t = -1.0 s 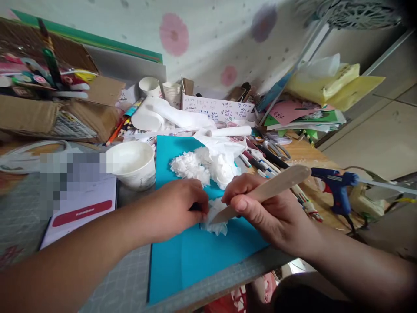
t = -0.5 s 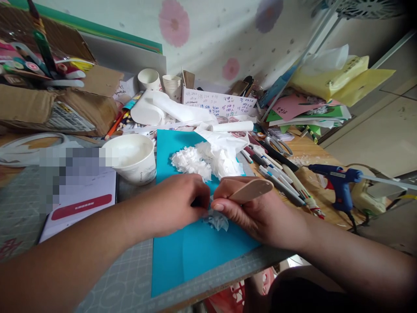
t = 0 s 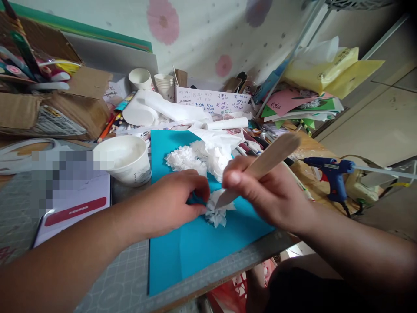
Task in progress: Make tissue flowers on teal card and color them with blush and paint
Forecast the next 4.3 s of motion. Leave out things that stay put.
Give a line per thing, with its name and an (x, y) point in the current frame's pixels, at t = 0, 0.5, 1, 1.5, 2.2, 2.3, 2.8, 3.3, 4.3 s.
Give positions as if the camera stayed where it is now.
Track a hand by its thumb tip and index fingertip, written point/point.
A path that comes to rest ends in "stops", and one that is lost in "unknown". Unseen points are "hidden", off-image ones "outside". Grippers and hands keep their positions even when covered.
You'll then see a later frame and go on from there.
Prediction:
wooden craft stick: (257, 170) (287, 205) (284, 206) (284, 211) (285, 209) (280, 210) (278, 205) (277, 193) (251, 152)
small white tissue piece: (218, 203) (223, 201) (223, 199) (224, 198) (223, 197) (223, 197) (222, 196) (225, 194) hidden
right hand: (223, 179)/(226, 197) (250, 212)/(246, 216) (246, 208)/(240, 211) (245, 211)/(241, 214) (246, 209)/(240, 213) (244, 209)/(239, 212) (244, 205)/(238, 208) (245, 197)/(242, 201) (249, 157)/(245, 164)

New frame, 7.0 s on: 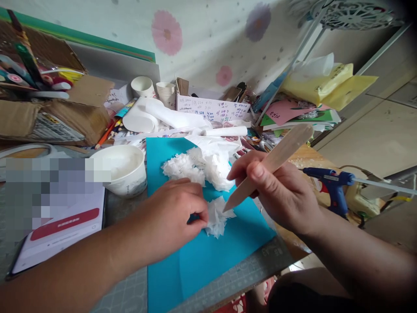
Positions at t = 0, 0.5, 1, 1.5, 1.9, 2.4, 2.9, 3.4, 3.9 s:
wooden craft stick: (266, 169) (229, 189) (228, 190) (235, 189) (247, 184) (266, 175) (242, 167) (247, 161) (251, 179)
small white tissue piece: (218, 214) (214, 217) (214, 219) (216, 219) (221, 213) (225, 210) hidden hidden hidden
left hand: (204, 217)/(207, 228) (203, 217)/(209, 221) (200, 218)/(207, 226) (201, 217)/(208, 227) (203, 219)/(209, 222) (204, 219)/(210, 225) (208, 214)/(206, 227) (204, 210)/(204, 220) (213, 200)/(218, 201)
right hand: (248, 162)/(233, 184) (205, 204)/(211, 214) (202, 204)/(215, 218) (212, 200)/(222, 215) (222, 194)/(227, 207) (244, 174)/(247, 195) (239, 178)/(234, 174) (237, 170)/(240, 177) (236, 196)/(236, 201)

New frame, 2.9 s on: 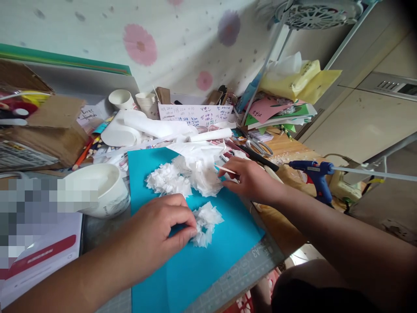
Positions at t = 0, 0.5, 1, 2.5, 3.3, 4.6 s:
wooden craft stick: (227, 170) (230, 165) (229, 185) (280, 232) (274, 173) (232, 272)
left hand: (194, 224)/(193, 238) (190, 221)/(190, 232) (195, 211)/(200, 211) (195, 229)/(197, 225) (183, 233)/(204, 248) (192, 227)/(191, 240)
right hand: (225, 182)/(220, 179) (221, 174)/(225, 181) (215, 204)/(217, 209) (236, 236)/(227, 238) (241, 180)/(241, 196) (216, 233)/(222, 238)

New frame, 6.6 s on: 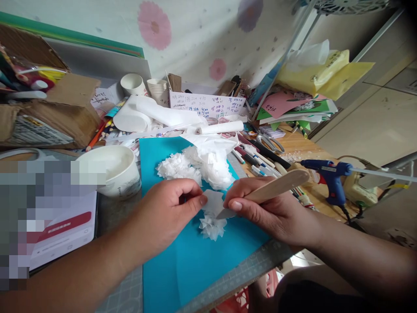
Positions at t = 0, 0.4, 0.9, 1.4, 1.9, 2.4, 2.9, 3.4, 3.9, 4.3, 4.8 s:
wooden craft stick: (262, 195) (265, 202) (261, 195) (264, 223) (268, 204) (273, 197) (282, 158) (230, 172) (240, 171) (255, 158) (247, 168)
small white tissue piece: (214, 203) (217, 213) (216, 214) (215, 212) (215, 212) (216, 212) (218, 210) hidden hidden hidden hidden
left hand: (209, 194)/(198, 210) (212, 209)/(207, 221) (211, 210)/(206, 225) (206, 214)/(209, 225) (199, 221)/(205, 228) (202, 229)/(220, 235) (199, 227)/(216, 238) (198, 226)/(214, 239) (203, 221)/(211, 235) (203, 220)/(209, 233) (204, 220)/(207, 233)
right hand: (227, 206)/(228, 215) (232, 218)/(233, 226) (226, 204)/(228, 214) (221, 224)/(224, 234) (231, 217)/(227, 220) (240, 210)/(236, 214) (255, 158)/(254, 176) (230, 176)/(227, 178) (227, 180)/(230, 187) (234, 173)/(236, 178) (235, 176)/(235, 181)

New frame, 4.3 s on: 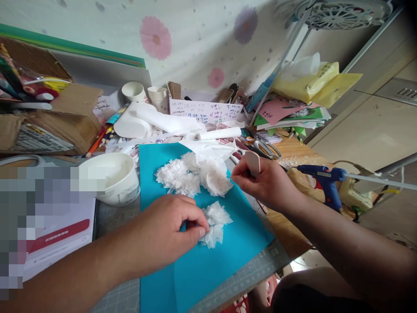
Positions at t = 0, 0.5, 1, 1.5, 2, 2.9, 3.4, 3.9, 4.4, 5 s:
wooden craft stick: (252, 165) (245, 175) (253, 164) (245, 169) (240, 175) (228, 187) (259, 188) (291, 214) (230, 217) (325, 178)
small white tissue piece: hidden hidden hidden hidden (221, 190) (214, 216) (216, 219) (215, 217) (206, 228) (253, 206)
left hand: (202, 227)/(207, 240) (203, 227)/(206, 240) (203, 225)/(205, 238) (202, 225)/(204, 238) (201, 226)/(203, 236) (210, 208)/(203, 220) (205, 216)/(204, 224) (209, 215)/(203, 228) (198, 216)/(204, 222) (205, 202)/(202, 210)
right hand: (232, 179)/(234, 184) (233, 182)/(232, 188) (237, 169)/(240, 175) (236, 185)/(230, 179) (232, 194)/(237, 193) (220, 218)/(229, 216) (223, 194)/(228, 208) (228, 216)/(236, 233) (201, 219)/(209, 227) (276, 182)/(274, 190)

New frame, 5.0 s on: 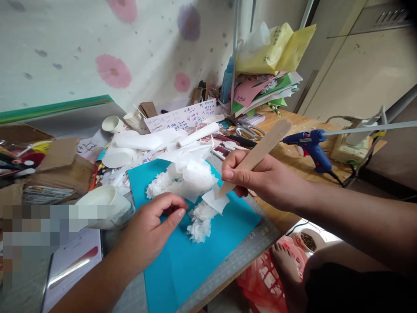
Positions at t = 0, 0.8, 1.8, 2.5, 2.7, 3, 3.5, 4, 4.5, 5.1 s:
wooden craft stick: (251, 160) (222, 185) (214, 169) (330, 184) (317, 191) (250, 187) (246, 191) (246, 191) hidden hidden
small white tissue piece: (216, 200) (199, 218) (204, 217) hidden hidden hidden hidden hidden hidden hidden
left hand: (186, 206)/(187, 213) (190, 235)/(198, 247) (192, 231)/(201, 214) (200, 241)/(213, 234) (195, 230)/(205, 232) (201, 239)/(215, 228) (198, 224)/(204, 230) (193, 225)/(201, 232) (192, 230)/(201, 232) (190, 219)/(196, 224)
right hand: (217, 176)/(229, 180) (198, 206)/(202, 210) (191, 176)/(201, 187) (297, 180)/(278, 190) (282, 190)/(263, 187) (261, 186)/(236, 178) (312, 183)/(296, 182) (243, 197)/(235, 202) (202, 188)/(200, 182) (211, 185)/(207, 178)

